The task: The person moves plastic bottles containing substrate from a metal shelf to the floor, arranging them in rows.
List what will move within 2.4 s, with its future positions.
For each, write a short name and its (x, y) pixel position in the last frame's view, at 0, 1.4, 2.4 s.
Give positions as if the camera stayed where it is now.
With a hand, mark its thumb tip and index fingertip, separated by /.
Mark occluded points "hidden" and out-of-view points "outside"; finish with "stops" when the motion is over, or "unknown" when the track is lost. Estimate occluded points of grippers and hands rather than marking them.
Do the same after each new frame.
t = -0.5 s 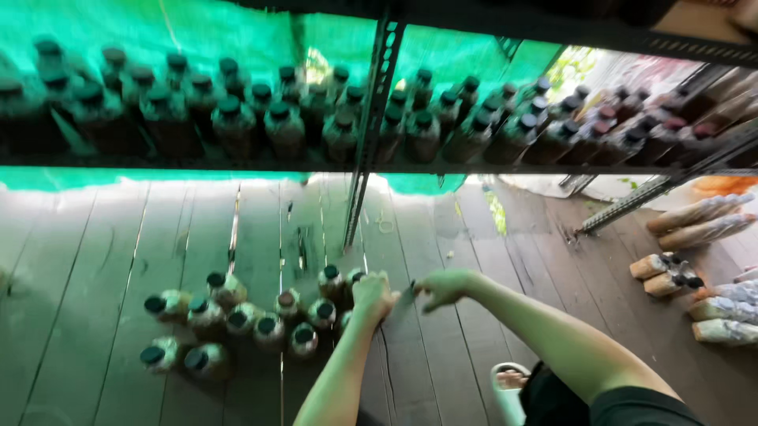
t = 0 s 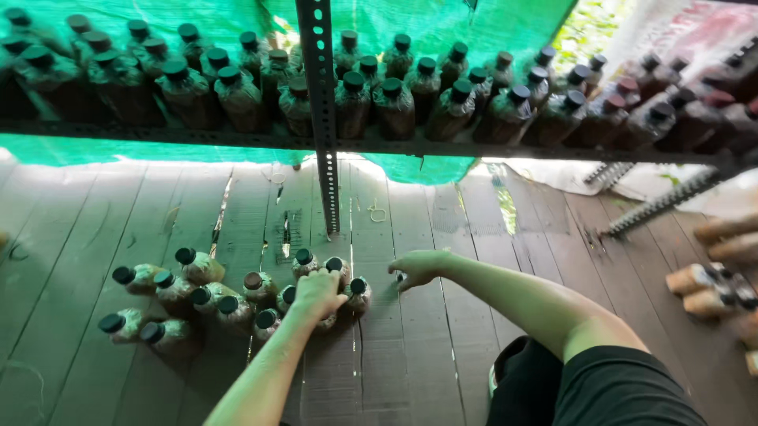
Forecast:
black-capped plastic bottle of substrate: (359, 295) (353, 287) (417, 224)
left hand: (347, 298)/(334, 282) (377, 351)/(359, 345) (419, 251)/(402, 236)
right hand: (400, 295)/(390, 278) (356, 306)/(344, 271) (416, 242)/(421, 201)

